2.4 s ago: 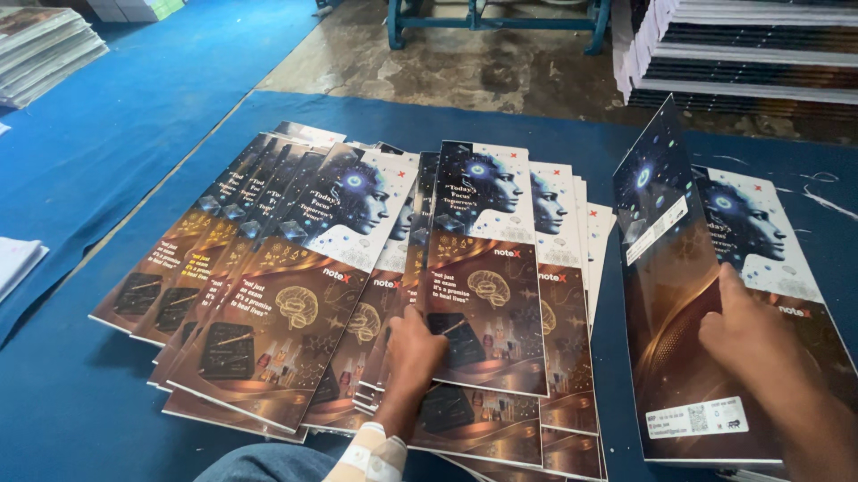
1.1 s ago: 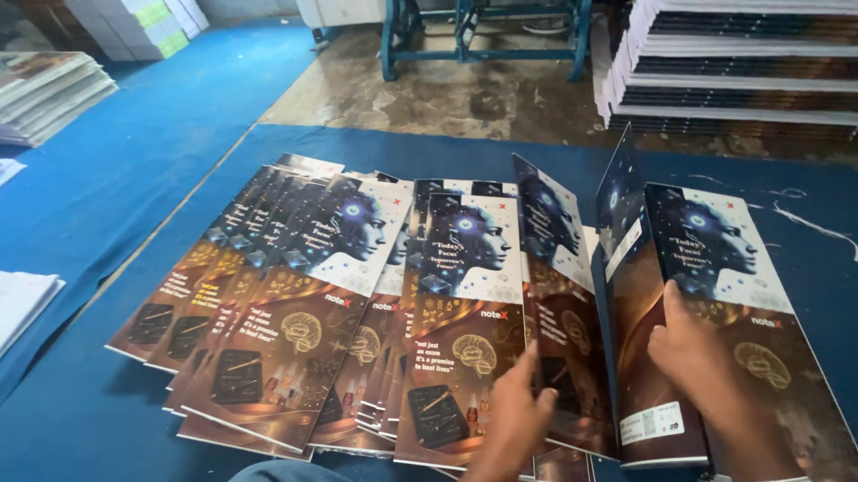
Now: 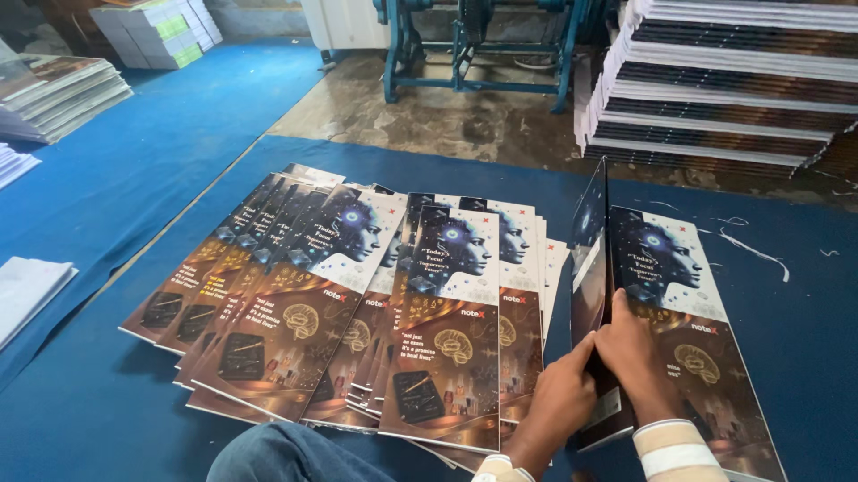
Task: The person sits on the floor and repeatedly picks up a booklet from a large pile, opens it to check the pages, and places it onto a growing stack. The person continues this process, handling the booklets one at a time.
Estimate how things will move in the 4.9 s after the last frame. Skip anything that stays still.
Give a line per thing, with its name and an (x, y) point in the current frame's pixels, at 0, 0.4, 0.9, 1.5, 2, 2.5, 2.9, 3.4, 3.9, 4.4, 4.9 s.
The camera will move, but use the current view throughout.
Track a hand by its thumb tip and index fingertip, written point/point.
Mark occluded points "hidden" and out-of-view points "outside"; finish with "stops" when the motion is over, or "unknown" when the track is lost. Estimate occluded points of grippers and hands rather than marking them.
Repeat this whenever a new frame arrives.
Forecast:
glossy brown and blue booklet bunch: (605, 288) (596, 280) (604, 278) (607, 275) (607, 273) (607, 273) (604, 270) stops
glossy brown and blue booklet: (446, 324) (446, 324) (446, 324) (446, 324) (446, 324) (446, 320) (458, 313) (512, 315) (526, 312) (558, 299) (579, 289)
left hand: (582, 374)/(590, 333) (606, 390)/(603, 355) (614, 430)/(609, 394) (426, 383)/(389, 356) (419, 394)/(387, 364) (416, 391)/(384, 364) (418, 366)/(401, 345) (470, 371)/(461, 344) (500, 373)/(491, 339) (549, 368)/(546, 325) (587, 356)/(587, 319)
right hand: (606, 325)/(623, 289) (590, 322)/(607, 307) (611, 341)/(624, 311) (612, 334)/(630, 302) (608, 334)/(628, 303) (610, 334)/(630, 304) (606, 336)/(625, 307) (603, 332)/(622, 305) (601, 333)/(620, 304) (604, 332)/(623, 302) (599, 319)/(616, 304)

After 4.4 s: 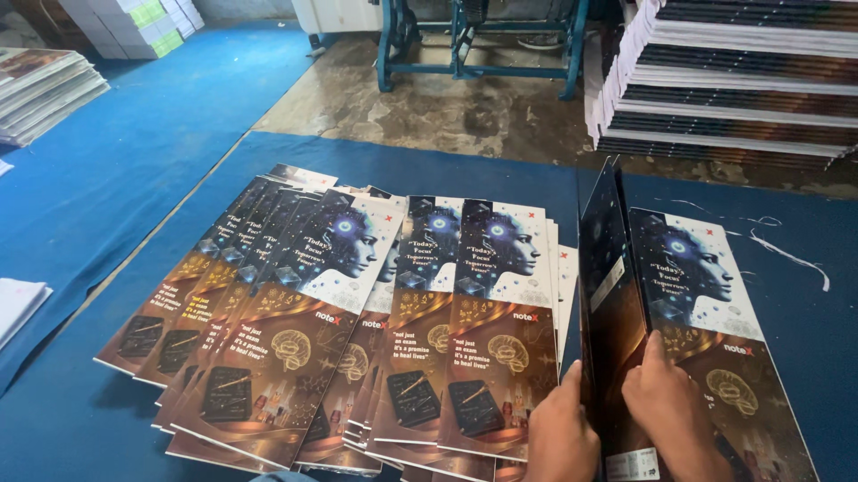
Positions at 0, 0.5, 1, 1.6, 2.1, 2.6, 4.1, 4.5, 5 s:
glossy brown and blue booklet: (586, 325) (609, 313) (610, 314) (613, 322) (618, 320) (618, 318) (617, 315) (616, 313) hidden
glossy brown and blue booklet: (499, 323) (499, 323) (499, 323) (499, 323) (499, 323) (494, 323) (557, 321) (595, 318) (613, 302)
left hand: (578, 412)/(575, 362) (624, 403)/(622, 357) (650, 437)/(659, 410) (488, 394)/(439, 357) (466, 406)/(426, 362) (450, 400)/(430, 376) (549, 414)/(530, 360) (603, 412)/(583, 360) (649, 427)/(627, 368)
right hand: (640, 368)/(662, 333) (635, 354)/(654, 335) (637, 358)/(646, 346) (643, 360)/(654, 347) (649, 362)/(666, 345) (650, 361)/(667, 344) (649, 360)/(665, 343) (644, 353)/(657, 348) (630, 342)/(638, 354)

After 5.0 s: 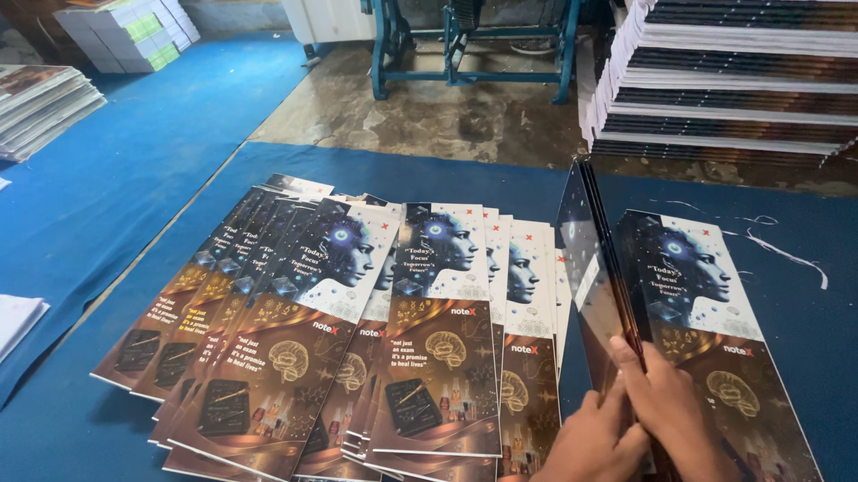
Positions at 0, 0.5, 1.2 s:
glossy brown and blue booklet: (595, 308) (600, 310) (608, 322)
left hand: (641, 430)/(619, 371) (641, 437)/(633, 389) (457, 388)/(456, 386)
right hand: (621, 344)/(630, 356) (630, 358)/(644, 346) (633, 361)/(645, 352)

